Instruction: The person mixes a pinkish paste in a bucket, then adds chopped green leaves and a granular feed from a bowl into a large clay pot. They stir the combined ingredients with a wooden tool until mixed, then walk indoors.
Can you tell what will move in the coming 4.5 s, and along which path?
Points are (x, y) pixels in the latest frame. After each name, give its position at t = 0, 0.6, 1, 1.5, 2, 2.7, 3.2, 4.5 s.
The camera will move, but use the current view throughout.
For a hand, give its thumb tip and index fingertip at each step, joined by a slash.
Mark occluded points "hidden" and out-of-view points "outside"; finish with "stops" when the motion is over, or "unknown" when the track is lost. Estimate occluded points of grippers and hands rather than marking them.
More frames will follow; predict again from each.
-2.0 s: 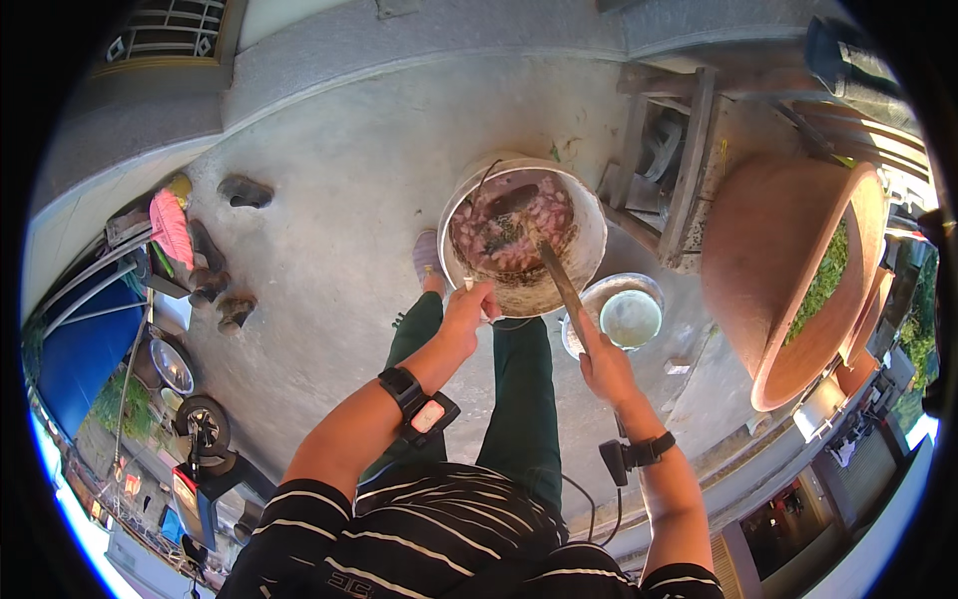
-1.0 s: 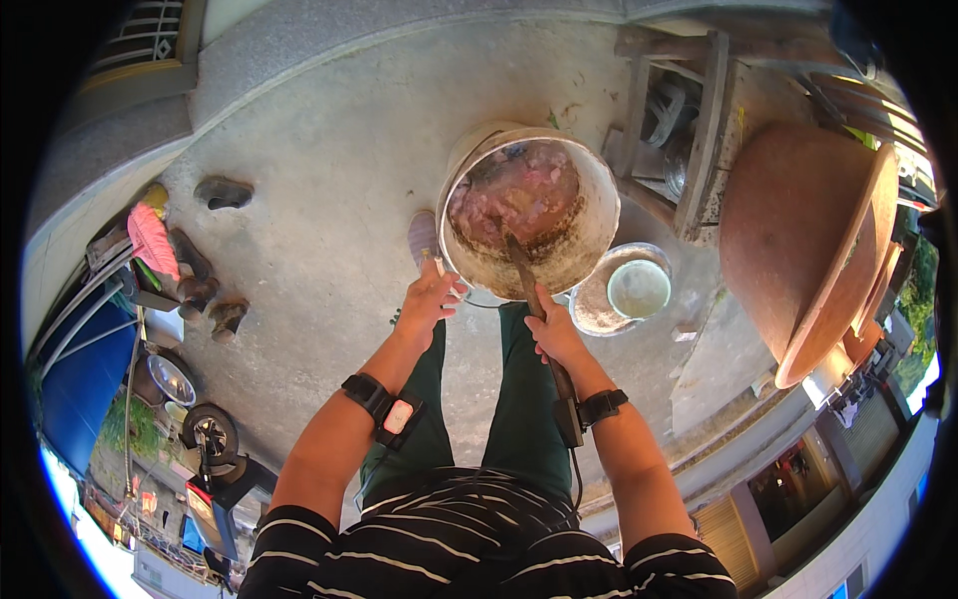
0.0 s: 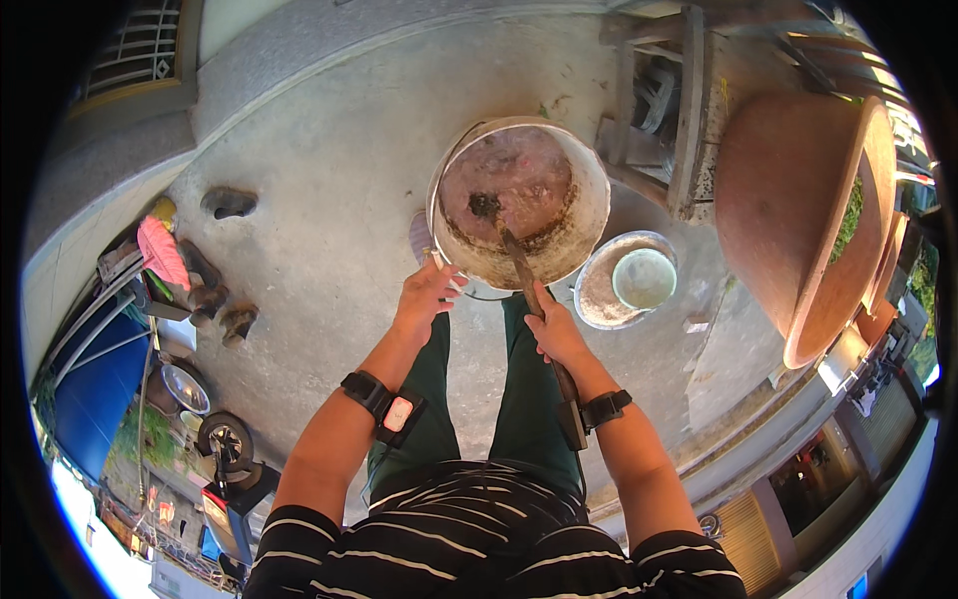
long wooden-handled spatula: (528, 288) (547, 246) (550, 280) (546, 241) (546, 271) (562, 273) (576, 263) (603, 341)
left hand: (448, 265)/(459, 274) (447, 266)/(456, 269) (447, 266)/(455, 270) (442, 266)/(448, 271) (442, 265)/(449, 270) (445, 266)/(452, 270) (453, 265)/(459, 268) (449, 251)/(447, 253)
right hand: (528, 318)/(539, 278) (550, 276)/(558, 245) (558, 335)/(569, 291) (553, 274)/(548, 234) (545, 281)/(551, 259) (555, 281)/(571, 255) (577, 297)/(589, 253) (627, 409)/(638, 403)

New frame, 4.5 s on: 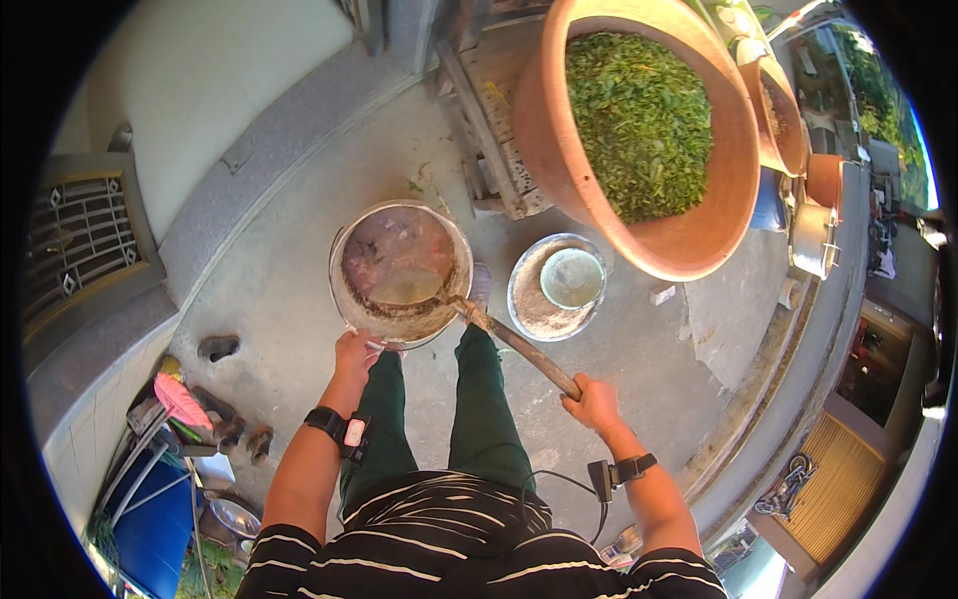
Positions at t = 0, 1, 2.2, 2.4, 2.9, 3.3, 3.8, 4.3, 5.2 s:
white plastic bucket with wire handle: (401, 274) (403, 272) (455, 245) (463, 231) (459, 201) (488, 201) (495, 213) (497, 217) (500, 226)
long wooden-handled spatula: (521, 347) (704, 232) stops
left hand: (366, 328)/(368, 330) (369, 320)/(371, 322) (340, 292)/(360, 290) (342, 287)/(362, 285) (238, 335)/(267, 321) (229, 361)/(257, 351) (207, 374)/(236, 367) (186, 381)/(215, 378) (160, 378)/(192, 384)
right hand: (566, 397)/(577, 388) (567, 342)/(562, 304) outside outside (801, 564)/(830, 496) (813, 524)/(796, 480) (834, 482)/(818, 425) (840, 479)/(815, 418) (856, 457)/(844, 398)

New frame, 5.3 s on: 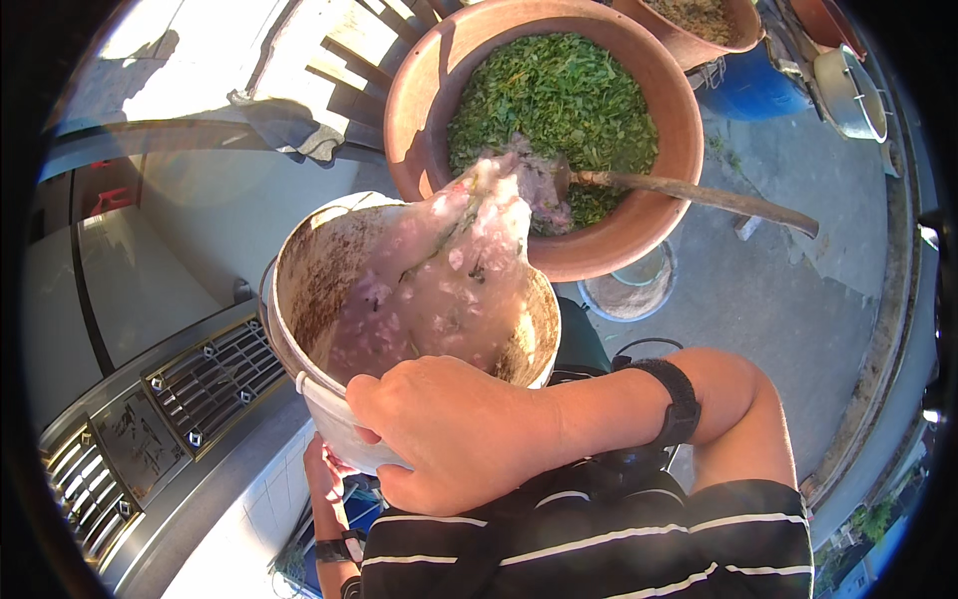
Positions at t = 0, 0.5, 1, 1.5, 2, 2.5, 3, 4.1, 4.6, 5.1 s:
white plastic bucket with wire handle: (412, 317) (409, 312) (394, 312) (320, 441) (383, 420) (449, 434) (534, 444) (501, 324) stops
long wooden-handled spatula: (677, 189) (677, 189) (677, 189) (677, 189) (677, 189) (677, 189) (677, 189) (674, 159) (705, 210) (598, 319)
left hand: (313, 430)/(333, 429) (310, 432)/(331, 435) (330, 415)/(351, 417) (403, 335)/(416, 332) (389, 407)/(398, 401) (390, 449)/(397, 447) (513, 464)/(536, 437) (509, 348)/(502, 343) (494, 358)/(489, 357) (495, 366)/(489, 360)
right hand: (397, 465)/(391, 427) (386, 447)/(381, 414) (368, 451)/(367, 419) (349, 490)/(346, 475) (414, 454)/(415, 452) (491, 461)/(497, 460) (535, 464)/(530, 448) (790, 197)/(793, 180) (747, 336)/(760, 342) (663, 371)/(680, 365)

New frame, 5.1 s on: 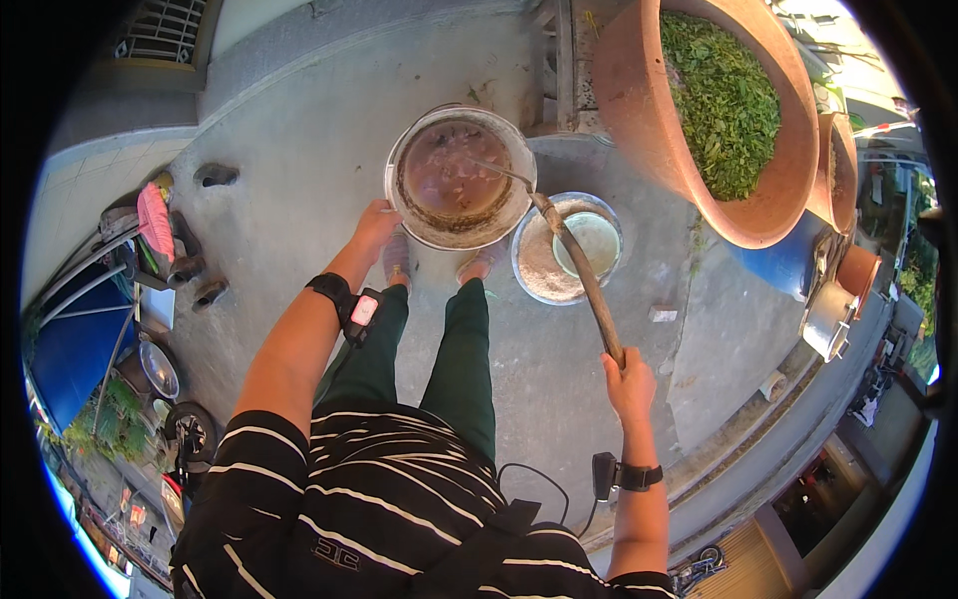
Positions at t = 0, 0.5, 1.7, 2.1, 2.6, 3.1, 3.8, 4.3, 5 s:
long wooden-handled spatula: (576, 258) (527, 258) (541, 246) (544, 231) (511, 294) (731, 299) (730, 193) stops
handful of chopped green leaves: hidden hidden hidden hidden hidden hidden (747, 90) (713, 96) (761, 98)
left hand: (402, 216)/(395, 206) (411, 218)/(407, 206) (411, 220)/(408, 210) (409, 222)/(405, 211) (386, 225)/(384, 214) (301, 118)/(324, 107) (770, 35)/(724, 9) (735, 81)/(694, 40) (785, 84)/(770, 81)
right hand: (605, 359)/(621, 366) (549, 339)/(568, 350) (560, 314)/(580, 320) (559, 307)/(578, 316) (535, 363)/(553, 376) (696, 451)/(708, 458) (787, 139)/(775, 147) (747, 101)/(740, 127) (789, 99)/(762, 102)

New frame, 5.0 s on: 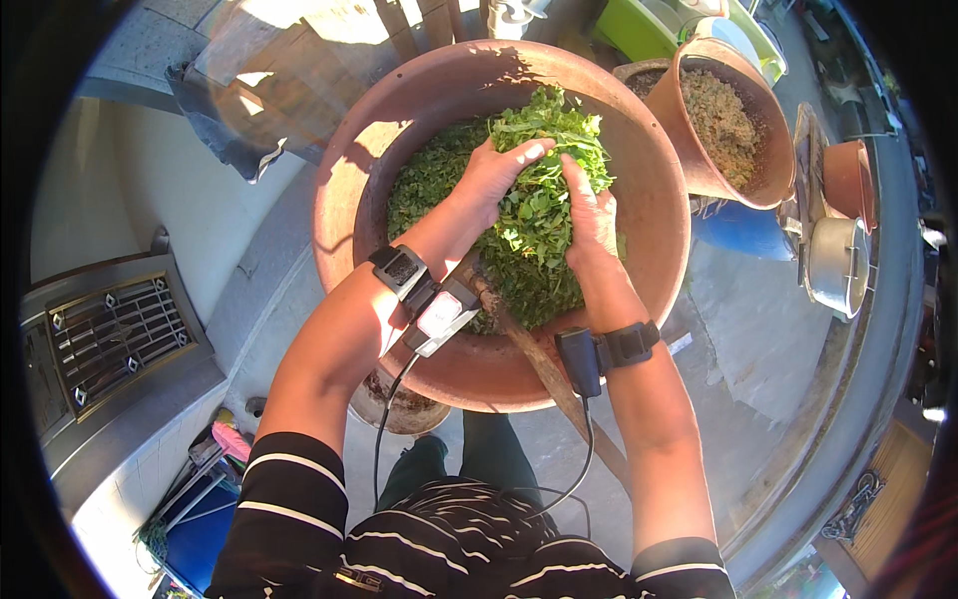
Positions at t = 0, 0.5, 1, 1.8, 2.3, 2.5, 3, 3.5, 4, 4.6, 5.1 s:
handful of chopped green leaves: (545, 177) (479, 301) (397, 419) (394, 366) (394, 366) (394, 366) (394, 366) (394, 366) (394, 366) (394, 366) hidden
handful of chopped green leaves: hidden hidden hidden hidden (539, 204) (535, 199) (539, 200) (555, 193) (536, 223) (389, 415) (395, 360)
left hand: (546, 142)/(544, 137) (435, 279)/(461, 234) (365, 421)/(377, 400) (312, 330)/(338, 279) (539, 169)/(502, 127) (552, 174)/(509, 142) (562, 177)/(517, 148) (570, 171)/(558, 163) (548, 183)/(547, 176) (379, 406)/(379, 386) (390, 393)/(382, 381)
right hand: (563, 158)/(562, 164) (469, 315)/(493, 260) (381, 430)/(390, 410) (599, 285)/(606, 269) (588, 212)/(600, 253) (565, 192)/(580, 229) (567, 189)/(588, 218) (573, 175)/(586, 201) (568, 197)/(570, 187) (394, 404)/(403, 389) (408, 384)/(415, 374)

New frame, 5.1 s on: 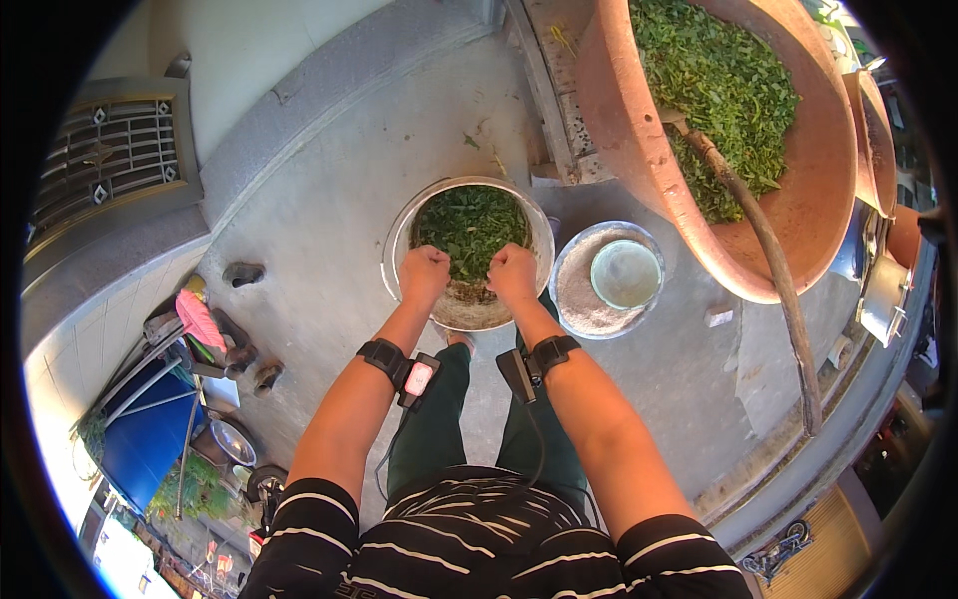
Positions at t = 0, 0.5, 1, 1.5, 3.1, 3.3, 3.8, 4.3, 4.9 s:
white plastic bucket with wire handle: (469, 250) (469, 250) (469, 250) (469, 250) (469, 250) (469, 250) (469, 250) (464, 253) (373, 291)
handful of chopped green leaves: (470, 228) (470, 228) (470, 228) (470, 228) (470, 228) (470, 228) (470, 228) (459, 232) (386, 269)
left hand: (454, 268)/(441, 252) (465, 324)/(436, 271) (459, 349)/(433, 316) (471, 335)/(455, 309) (476, 254)/(487, 243) (497, 259)/(494, 231) (472, 273)/(447, 250) (409, 272)/(398, 263) (323, 348)/(321, 335)
right hand: (481, 263)/(490, 253) (784, 253)/(743, 184) (743, 123)/(734, 79) (765, 131)/(766, 114) (488, 250)/(490, 244) (500, 244)/(484, 244) (495, 277)/(511, 253) (580, 233)/(557, 244) (432, 235)/(427, 264)

